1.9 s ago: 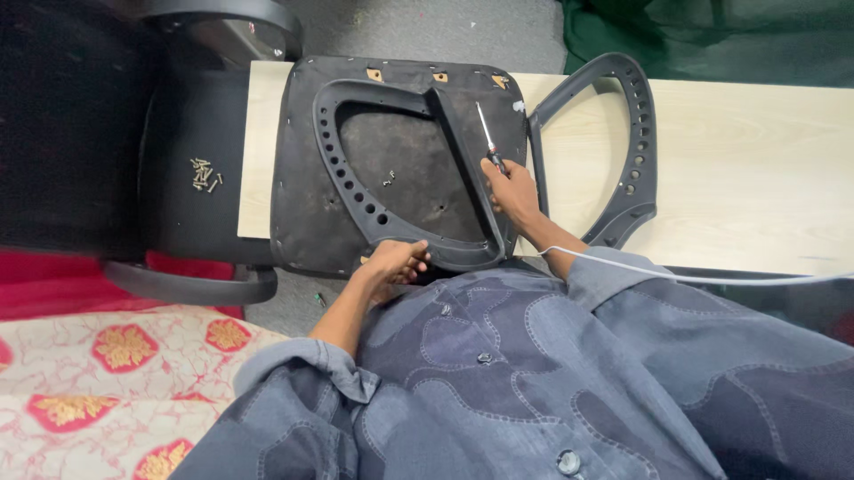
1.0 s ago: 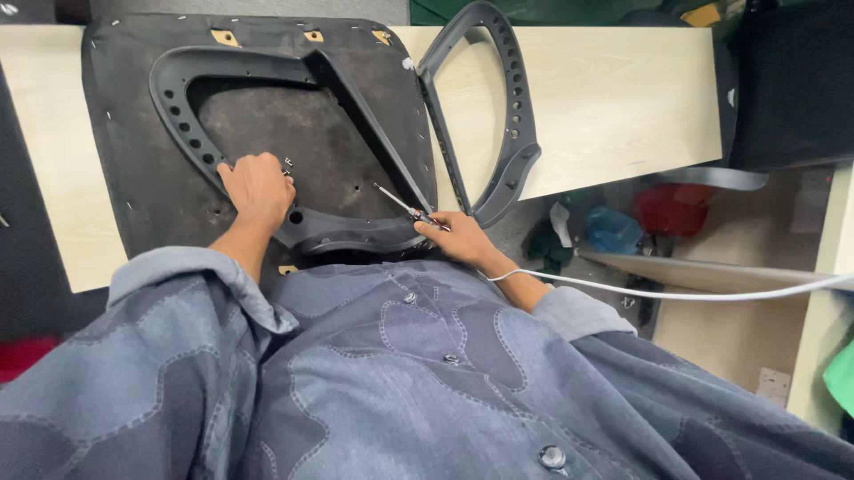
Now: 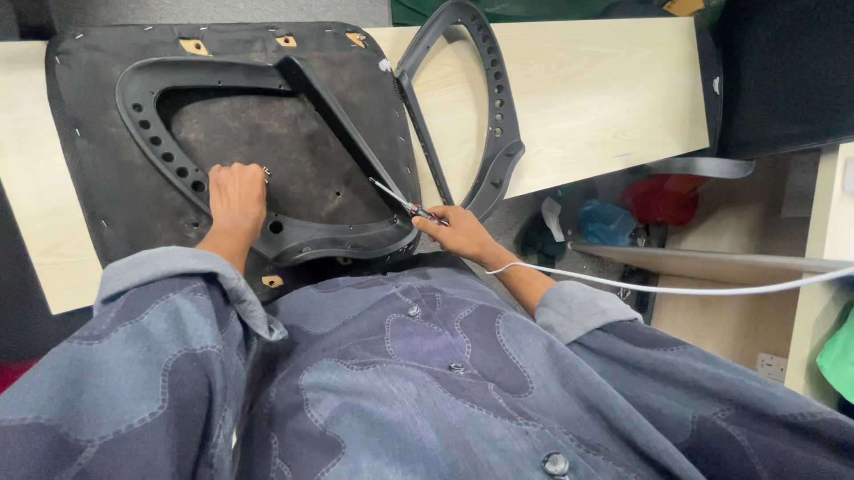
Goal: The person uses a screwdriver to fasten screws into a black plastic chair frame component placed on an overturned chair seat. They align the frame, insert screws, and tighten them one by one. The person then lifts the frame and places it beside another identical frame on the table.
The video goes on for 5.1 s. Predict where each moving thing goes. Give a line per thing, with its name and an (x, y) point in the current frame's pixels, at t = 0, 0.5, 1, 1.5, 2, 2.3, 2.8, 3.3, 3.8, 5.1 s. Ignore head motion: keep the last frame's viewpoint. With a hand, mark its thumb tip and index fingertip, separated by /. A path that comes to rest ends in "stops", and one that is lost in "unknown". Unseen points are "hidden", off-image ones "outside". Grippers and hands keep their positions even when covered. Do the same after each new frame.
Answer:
screwdriver with red and black handle: (412, 209) (411, 209) (329, 215) (312, 238) (311, 238) (312, 238) (319, 241) (316, 229) (317, 227) (394, 231)
small metal screw: hidden (257, 185) (256, 212) (248, 231) (249, 232) (250, 233) (255, 238) (245, 217) (244, 214) (356, 234)
left hand: (253, 183)/(256, 191) (253, 188)/(248, 190) (253, 212)/(255, 205) (238, 229)/(244, 227) (240, 237)/(250, 227) (238, 235)/(249, 226) (245, 236)/(255, 229) (231, 221)/(244, 211) (234, 219)/(247, 206) (338, 277)/(333, 240)
right hand: (414, 221)/(424, 232) (415, 222)/(420, 231) (335, 222)/(344, 230) (322, 246)/(321, 235) (323, 247)/(329, 236) (321, 249)/(326, 238) (329, 252)/(327, 238) (333, 255)/(329, 225) (335, 246)/(333, 226) (406, 237)/(404, 223)

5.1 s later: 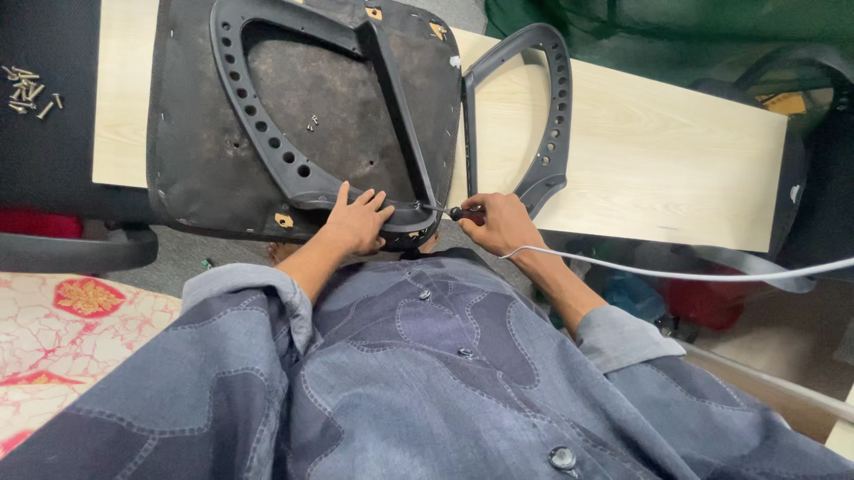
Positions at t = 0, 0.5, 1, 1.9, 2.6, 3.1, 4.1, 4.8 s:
black plastic armrest frame: (327, 117) (327, 117) (327, 117) (327, 117) (337, 120) (337, 122) (338, 121) (343, 125)
left hand: (384, 242)/(390, 207) (378, 238)/(391, 208) (379, 238)/(390, 208) (379, 238)/(389, 208) (387, 229)/(369, 217) (387, 229)/(369, 216) (385, 230)/(367, 216) (388, 235)/(374, 206)
right hand: (465, 222)/(466, 209) (463, 224)/(466, 211) (461, 225)/(462, 211) (460, 219)/(466, 213) (464, 218)/(468, 216) (463, 227)/(472, 201) (462, 218)/(460, 199) (464, 213)/(455, 191)

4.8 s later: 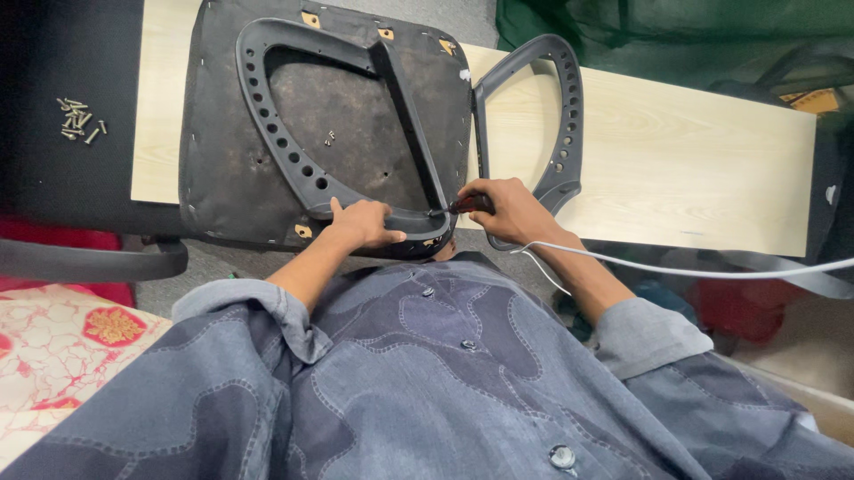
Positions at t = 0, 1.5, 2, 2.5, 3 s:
screwdriver with red and black handle: (460, 205) (475, 215) stops
left hand: (400, 241)/(386, 213) (460, 228)/(466, 208) stops
right hand: (470, 215)/(461, 194) (462, 226)/(470, 207) (465, 228)/(474, 210) (466, 225)/(463, 200) (463, 223)/(477, 211)

